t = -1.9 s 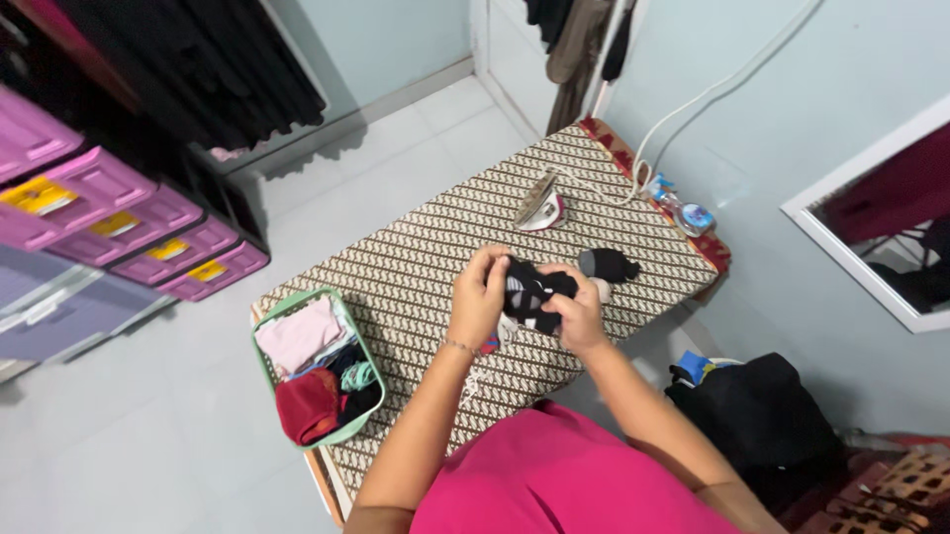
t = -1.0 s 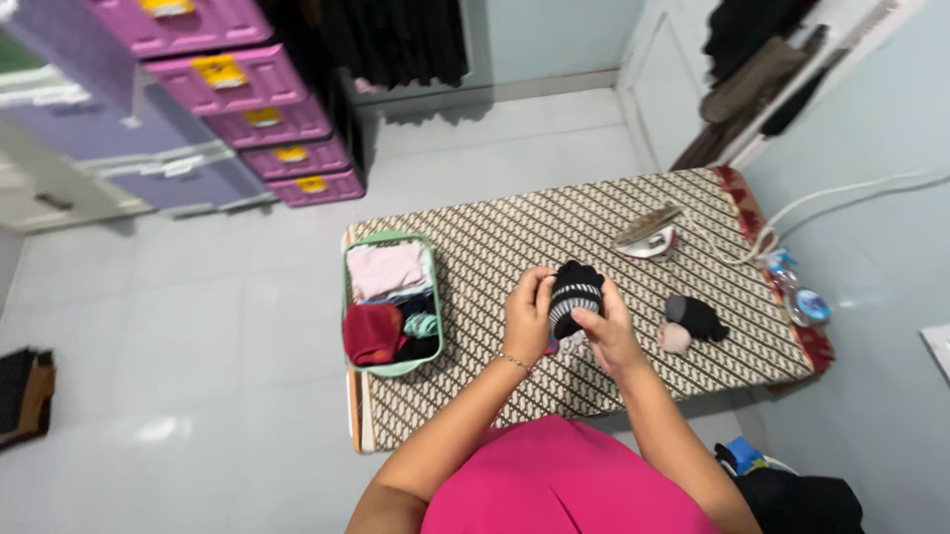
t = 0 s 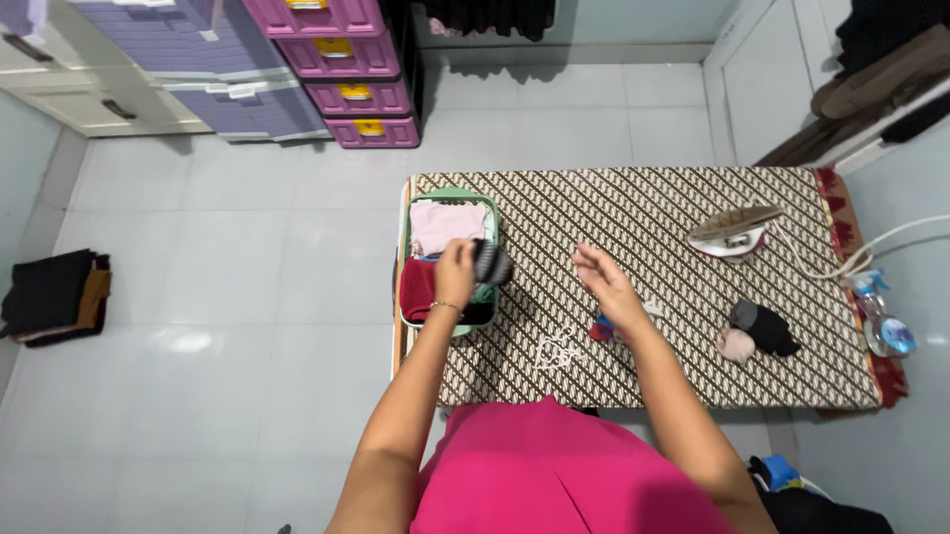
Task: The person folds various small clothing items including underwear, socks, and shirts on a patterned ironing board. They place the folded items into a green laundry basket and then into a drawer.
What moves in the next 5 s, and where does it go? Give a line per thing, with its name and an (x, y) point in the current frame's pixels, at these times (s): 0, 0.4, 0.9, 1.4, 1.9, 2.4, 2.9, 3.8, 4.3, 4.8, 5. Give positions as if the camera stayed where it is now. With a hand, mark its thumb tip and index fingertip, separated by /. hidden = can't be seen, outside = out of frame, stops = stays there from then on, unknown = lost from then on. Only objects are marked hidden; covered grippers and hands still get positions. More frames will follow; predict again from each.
black striped rolled socks: (491, 264) (476, 270) (471, 262) stops
red and blue socks: (603, 326) (603, 326) (603, 326) (603, 326) (600, 302) (594, 298) (492, 258) hidden hidden hidden hidden
small white cloth item: (649, 310) (649, 310) (649, 310) (659, 309) (773, 284) (775, 275) (639, 272) (481, 251) (504, 277) stops
grey and black rolled socks: (763, 326) (763, 326) (763, 326) (763, 326) (784, 316) (747, 305) (627, 295) (468, 270) (469, 279) (476, 276) (479, 276)
pale pink rolled socks: (735, 344) (735, 344) (735, 344) (735, 344) (740, 336) (745, 327) (637, 322) hidden hidden hidden (481, 309)
white string: (558, 352) (558, 352) (558, 352) (558, 352) (558, 352) (558, 352) (558, 352) (558, 352) (558, 352) (558, 358) (546, 307)
left hand: (469, 242)/(469, 243) (485, 283)/(481, 266) (518, 295)/(511, 279) (581, 329)/(576, 316) (645, 308)/(644, 286) (654, 295)/(640, 282) (542, 266)/(530, 250) (473, 299)/(468, 278) (509, 314)/(498, 269) (512, 303)/(500, 289) (474, 308)/(466, 304)
right hand: (581, 272)/(578, 248) (678, 315)/(671, 307) (673, 327)/(677, 321) (655, 325)/(649, 314) (753, 317)/(775, 288) (760, 308)/(771, 278) (636, 308)/(638, 273) (468, 299)/(472, 258) (537, 289)/(541, 277) (561, 346)/(551, 344) (543, 296)/(548, 297)

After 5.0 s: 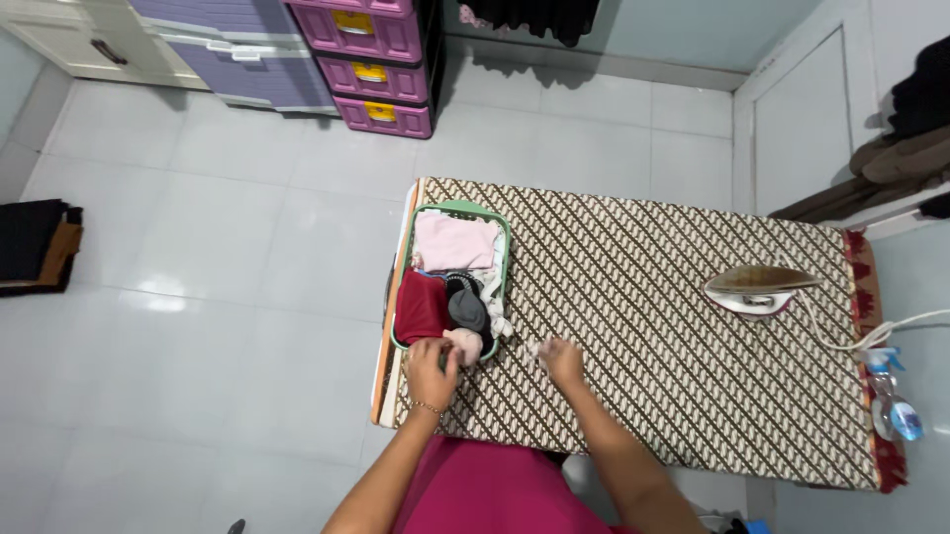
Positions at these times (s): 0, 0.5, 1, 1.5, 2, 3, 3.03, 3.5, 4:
white string: (534, 352) (497, 279) (474, 276) (471, 275) outside stops
green basket of folded clothes: (451, 282) (451, 282) (451, 282) (447, 283) (389, 282) (74, 288) (69, 279) (13, 101) outside
left hand: (456, 349)/(448, 341) (432, 343)/(411, 351) (441, 338)/(447, 333) (431, 338)/(433, 333) (346, 355)/(355, 348) outside outside outside outside
right hand: (533, 341)/(539, 343) (489, 268)/(486, 262) (491, 287)/(482, 274) (482, 294)/(478, 292) (447, 227)/(445, 204) (203, 296)/(209, 298) (198, 290)/(205, 292) (150, 160)/(160, 163) (173, 42)/(176, 46)

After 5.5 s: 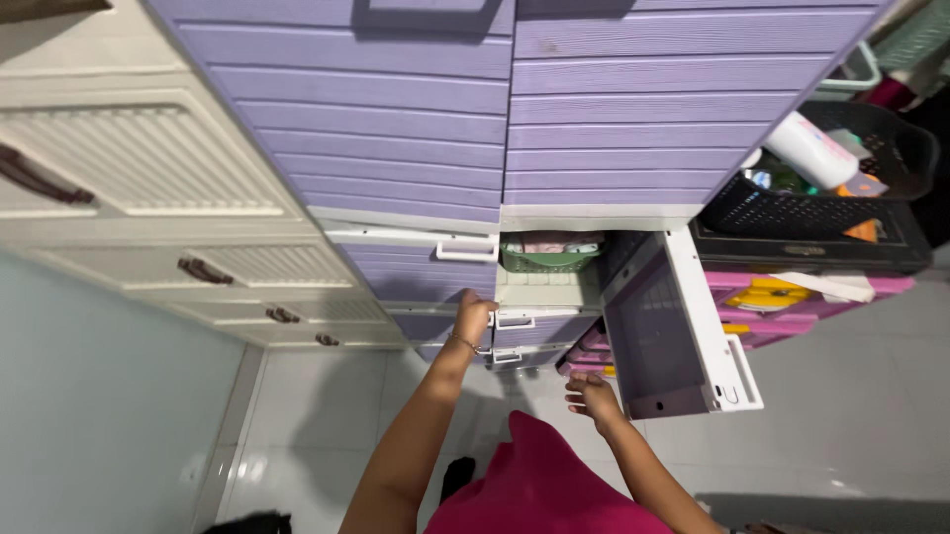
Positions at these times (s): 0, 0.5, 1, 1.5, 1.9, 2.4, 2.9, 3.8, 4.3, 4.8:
purple cabinet door with white handle: (420, 267) (409, 262) (392, 306) (419, 289) (432, 262) (437, 247) (441, 250) (441, 250) hidden hidden
purple cabinet door with white handle: (668, 326) (668, 326) (668, 326) (668, 326) (668, 326) (607, 290) (608, 262) (614, 281) hidden hidden
left hand: (499, 295)/(486, 292) (461, 271)/(465, 260) (402, 330)/(418, 339) (442, 312)/(456, 310) (485, 251)/(490, 247) (499, 252)/(498, 226) (543, 239)/(545, 196) outside/(696, 470) outside outside
right hand: (567, 375)/(565, 369) (590, 375)/(590, 377) (490, 282)/(489, 282) (494, 285)/(490, 277) (623, 416)/(640, 412) (552, 375)/(566, 342) (516, 289)/(533, 254) outside outside outside

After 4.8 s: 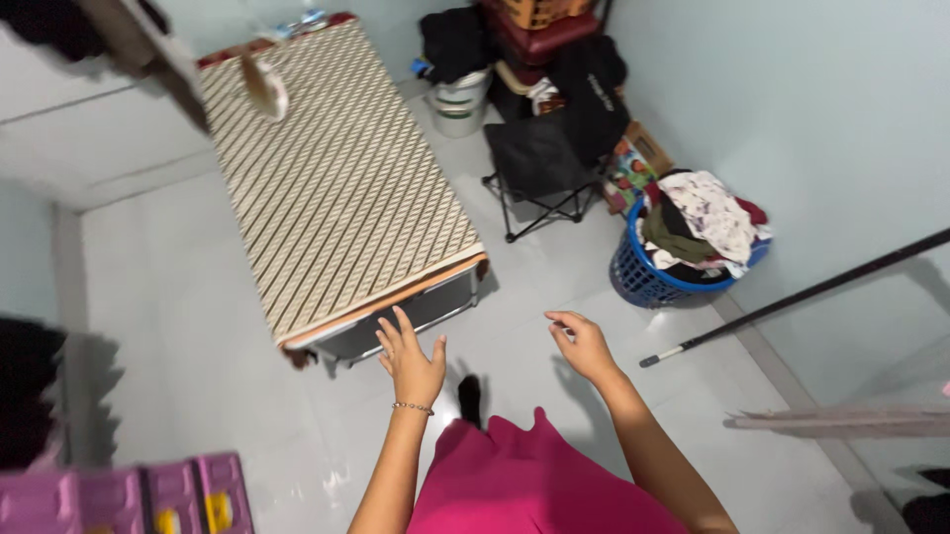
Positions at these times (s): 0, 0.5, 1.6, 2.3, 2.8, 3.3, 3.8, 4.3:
white floral garment: (710, 214) (710, 214) (727, 211) (783, 160) (640, 123) (453, 7) (375, 181) (374, 149)
left hand: (444, 339)/(395, 309) (539, 220)/(515, 183) (695, 224)/(690, 217) (745, 180)/(737, 148) (584, 113)/(585, 117) outside (437, 190)/(413, 187) (347, 124)/(346, 130)
right hand: (551, 328)/(547, 314) (632, 263)/(631, 251) (713, 238)/(707, 219) (794, 147)/(779, 145) (689, 91)/(682, 94) outside (411, 175)/(406, 175) (358, 105)/(359, 110)

